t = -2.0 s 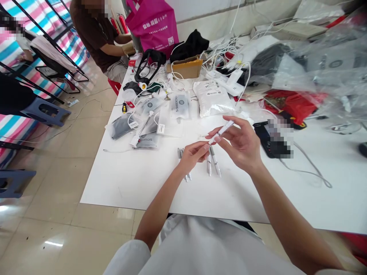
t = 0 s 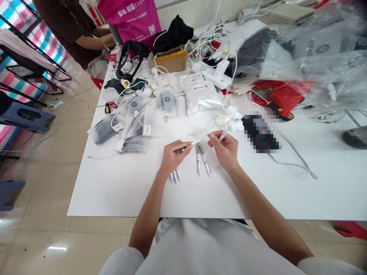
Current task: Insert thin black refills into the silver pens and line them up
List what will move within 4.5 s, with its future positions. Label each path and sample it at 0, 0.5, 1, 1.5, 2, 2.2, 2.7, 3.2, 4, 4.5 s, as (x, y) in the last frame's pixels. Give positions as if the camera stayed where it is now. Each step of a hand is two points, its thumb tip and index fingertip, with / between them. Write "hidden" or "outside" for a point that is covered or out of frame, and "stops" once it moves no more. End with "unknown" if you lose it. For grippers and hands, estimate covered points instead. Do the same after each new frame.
silver pen with grey grip: (221, 137) (215, 140) (213, 140) (208, 141) (206, 143) (205, 146) (210, 142) (216, 139) (210, 143) (206, 146)
thin black pen refill: (181, 148) (183, 150) (182, 151) (182, 150) (189, 148) (195, 145) (189, 144) (190, 141) (189, 145) (192, 146)
left hand: (193, 146)/(194, 145) (194, 148)/(195, 146) (193, 149)/(194, 148) (192, 148)/(193, 147) (190, 149)/(196, 142) (188, 150)/(197, 143) (186, 146)/(187, 145) (182, 144)/(181, 143) (188, 148)/(187, 146) (190, 150)/(195, 146)
right hand: (209, 136)/(209, 138) (204, 139)/(204, 141) (202, 139)/(203, 143) (200, 141)/(197, 144) (195, 146)/(194, 147) (195, 147)/(194, 148) (199, 143)/(200, 145) (205, 139)/(205, 141) (198, 144)/(198, 147) (197, 145)/(199, 152)

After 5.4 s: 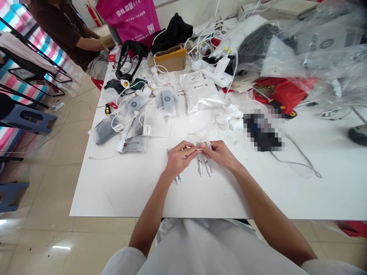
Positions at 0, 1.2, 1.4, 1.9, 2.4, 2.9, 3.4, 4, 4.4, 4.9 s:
silver pen with grey grip: (205, 146) (201, 146) (201, 147) (199, 146) (185, 143) (179, 133) (183, 133) (187, 134) stops
left hand: (199, 151)/(201, 149) (197, 151)/(198, 142) (194, 153)/(199, 139) (192, 151)/(194, 148) (190, 144)/(190, 143) (178, 139)/(184, 139) (183, 141)/(182, 141) (182, 139)/(189, 145) (183, 140)/(190, 147) (186, 143)/(188, 143)
right hand: (200, 144)/(207, 156) (200, 141)/(203, 145) (195, 147)/(199, 147) (196, 145)/(202, 147) (222, 140)/(224, 132) (252, 149)/(268, 140) (247, 148)/(261, 139) (249, 146)/(265, 141) (250, 146)/(264, 141) (249, 146)/(264, 138)

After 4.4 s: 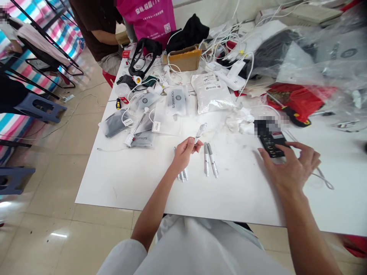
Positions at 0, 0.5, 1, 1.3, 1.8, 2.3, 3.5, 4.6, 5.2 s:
silver pen with grey grip: (199, 134) (197, 136) (218, 156) (214, 154) (218, 151) (217, 147) (234, 153) (188, 163) (182, 165)
left hand: (194, 138)/(200, 146) (197, 141)/(198, 142) (209, 154)/(213, 158) (208, 154)/(214, 154) (207, 151)/(208, 148) (201, 146)/(201, 143) (165, 129)/(175, 133) (177, 161)/(179, 153) (182, 170)/(186, 159)
right hand: (259, 150)/(275, 147) (259, 151)/(275, 144) (227, 159)/(224, 150) (222, 158)/(217, 153) (222, 153)/(222, 154) (221, 147)/(222, 150) (252, 133)/(249, 143) (192, 179)/(188, 164) (188, 180)/(184, 164)

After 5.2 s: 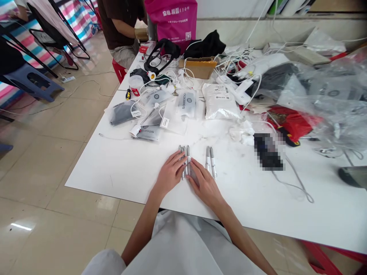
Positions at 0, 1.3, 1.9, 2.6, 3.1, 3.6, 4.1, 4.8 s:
silver pen with grey grip: (189, 160) (195, 165) stops
silver pen with grey grip: (208, 160) (205, 156) (208, 139) (212, 146) (208, 145) (208, 146) (205, 147) (205, 147)
left hand: (185, 166)/(191, 157) (189, 170)/(193, 163) (189, 170)/(191, 165) (201, 143)/(199, 147) (201, 146)/(203, 144) (200, 145)/(201, 146) (197, 148)/(198, 147) (202, 149)/(201, 144)
right hand: (189, 177)/(189, 161) (209, 163)/(211, 163) (218, 148)/(215, 141) (217, 149)/(212, 146) (215, 150)/(210, 146) (215, 150)/(208, 147) stops

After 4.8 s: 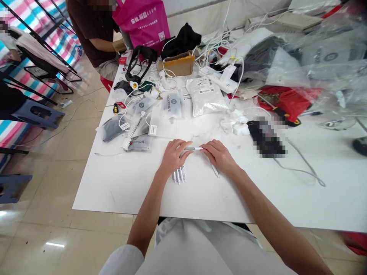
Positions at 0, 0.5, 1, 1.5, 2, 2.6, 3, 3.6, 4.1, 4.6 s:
silver pen with grey grip: (195, 149) (196, 148) (195, 150) (195, 149) (208, 146) (206, 145) (180, 146) (186, 142) (184, 139) (180, 139)
thin black pen refill: hidden hidden hidden hidden (194, 147) (194, 143) (193, 144) (198, 144) (199, 141) (197, 140)
left hand: (192, 151)/(191, 146) (192, 151)/(193, 150) (194, 153)/(193, 151) (193, 151)/(193, 151) (188, 150)/(193, 147) (182, 146)/(186, 145) (184, 147)/(185, 144) (192, 145)/(194, 139) (189, 141)/(193, 138) (187, 141)/(189, 140)
right hand: (203, 152)/(198, 149) (203, 151)/(197, 147) (201, 153)/(195, 148) (202, 152)/(196, 148) (203, 149)/(199, 147) (208, 146)/(204, 144) (208, 146)/(203, 144) (207, 148)/(202, 146) (211, 146)/(205, 145) (210, 146)/(205, 145)

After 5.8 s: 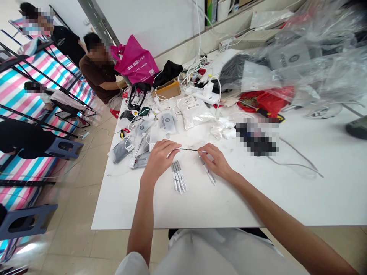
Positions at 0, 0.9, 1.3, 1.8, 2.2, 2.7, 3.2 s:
silver pen with grey grip: (177, 149) (198, 151) (185, 144) (177, 143) stops
thin black pen refill: (189, 150) (189, 154) (177, 152) hidden hidden hidden hidden
left hand: (179, 150)/(183, 148) (185, 156)/(189, 153) (183, 150)/(187, 148) (178, 151)/(183, 148) (176, 150)/(182, 153) (177, 151)/(182, 148) (177, 152)/(183, 151)
right hand: (201, 153)/(198, 153) (197, 155)/(193, 154) (182, 146)/(178, 141) (173, 142)/(171, 139) (175, 143)/(169, 140) (176, 142)/(168, 140) (175, 147)/(166, 141)

